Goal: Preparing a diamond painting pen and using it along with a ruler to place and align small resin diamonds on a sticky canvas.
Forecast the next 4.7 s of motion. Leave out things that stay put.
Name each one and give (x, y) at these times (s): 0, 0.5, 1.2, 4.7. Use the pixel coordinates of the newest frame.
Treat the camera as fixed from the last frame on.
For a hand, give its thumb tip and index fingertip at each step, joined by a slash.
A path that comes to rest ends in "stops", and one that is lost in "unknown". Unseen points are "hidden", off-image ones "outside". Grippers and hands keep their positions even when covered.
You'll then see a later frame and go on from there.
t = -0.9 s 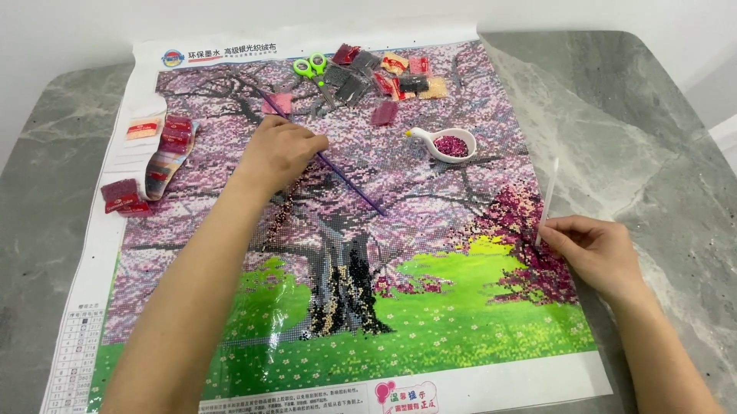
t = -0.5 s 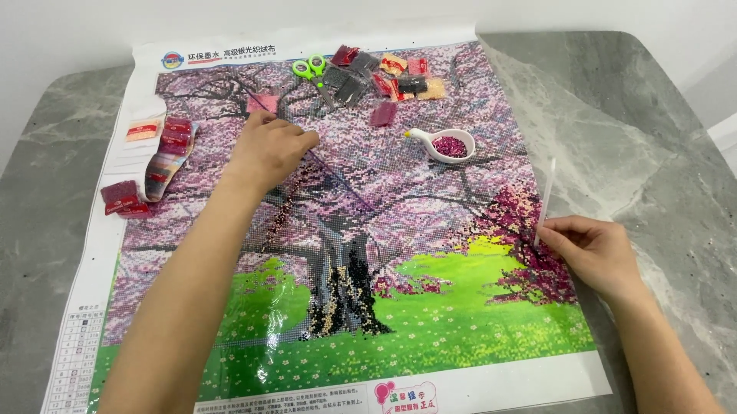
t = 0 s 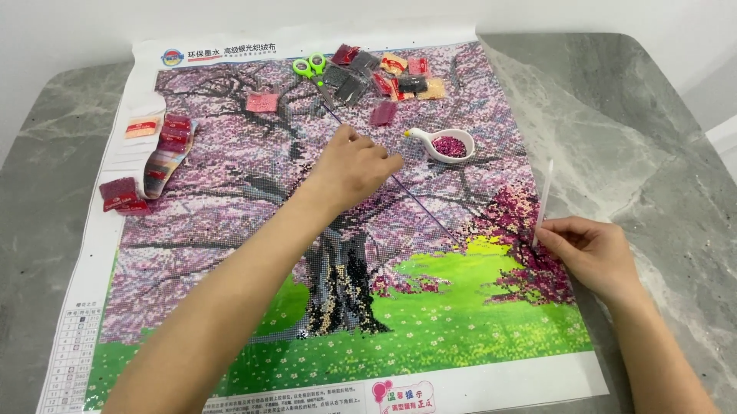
purple transparent ruler: (389, 174) (436, 232) (366, 179) (189, 228)
left hand: (385, 171)/(393, 167) (425, 222)/(429, 223) (356, 171)/(360, 172) (167, 278)/(172, 274)
right hand: (540, 234)/(537, 232) (539, 234)/(536, 231) (539, 235)/(536, 232) outside/(563, 402)

